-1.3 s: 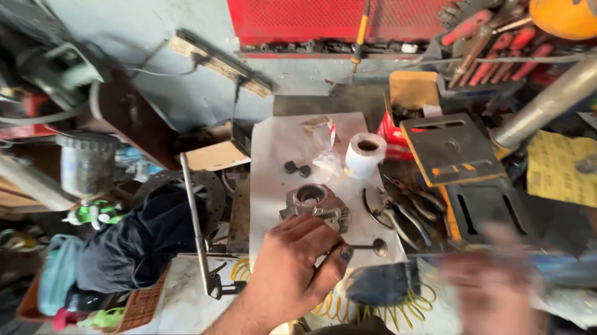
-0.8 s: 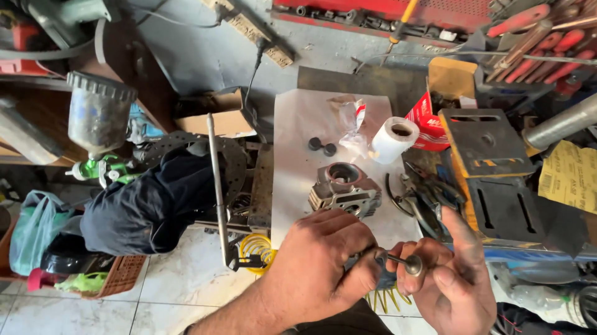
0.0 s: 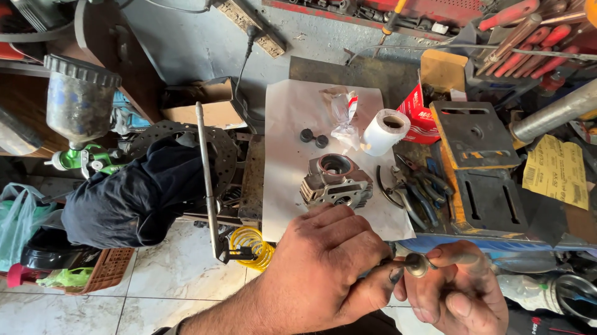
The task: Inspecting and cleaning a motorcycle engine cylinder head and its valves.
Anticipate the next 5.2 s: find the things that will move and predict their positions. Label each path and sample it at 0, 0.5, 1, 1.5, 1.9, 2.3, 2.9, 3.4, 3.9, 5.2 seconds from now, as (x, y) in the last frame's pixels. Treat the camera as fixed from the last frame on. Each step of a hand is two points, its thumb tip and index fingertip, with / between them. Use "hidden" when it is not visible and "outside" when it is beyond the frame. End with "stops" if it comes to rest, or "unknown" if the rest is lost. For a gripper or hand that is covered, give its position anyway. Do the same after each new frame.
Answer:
steel engine valve: (410, 264) (416, 262) (421, 263) (423, 257) (429, 249) (428, 243) (434, 238) (441, 244) (441, 251) (454, 258)
second steel engine valve: hidden hidden (436, 310) (451, 295) (442, 303) (440, 298) (446, 297) hidden hidden hidden
left hand: (391, 278)/(376, 262) (398, 277)/(382, 261) (404, 276)/(388, 261) (406, 266)/(383, 257) (413, 256)/(387, 248) (414, 253)/(387, 244) (415, 245)/(395, 237) (411, 262)/(418, 240) (410, 272)/(422, 245) (425, 275)/(428, 250)
right hand: (461, 298)/(431, 250) (478, 296)/(443, 259) (446, 292)/(451, 264) (430, 288)/(439, 265) (455, 286)/(450, 247) (447, 278)/(448, 243) (478, 284)/(463, 240) (495, 277)/(460, 239) (470, 277)/(449, 245) (466, 283)/(463, 259)

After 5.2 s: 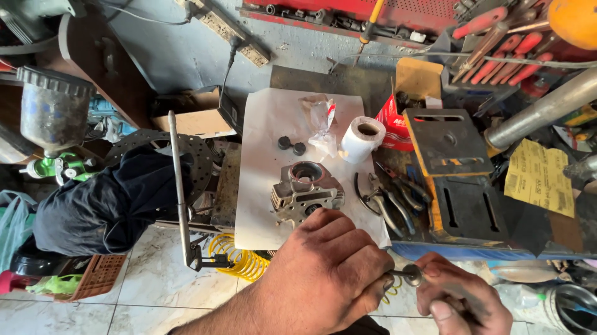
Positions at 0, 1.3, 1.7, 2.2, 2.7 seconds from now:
steel engine valve: (406, 274) (397, 257) (396, 257) (397, 257) (355, 283)
second steel engine valve: hidden (457, 300) (451, 299) (442, 298) (385, 295)
left hand: (379, 291)/(380, 265) (382, 272)/(372, 252) (382, 267)/(368, 253) (384, 267)/(369, 252) (351, 281)/(357, 291)
right hand: (435, 298)/(432, 273) (436, 294)/(428, 268) (431, 291)/(433, 262) (419, 288)/(421, 264) (395, 295)/(397, 243)

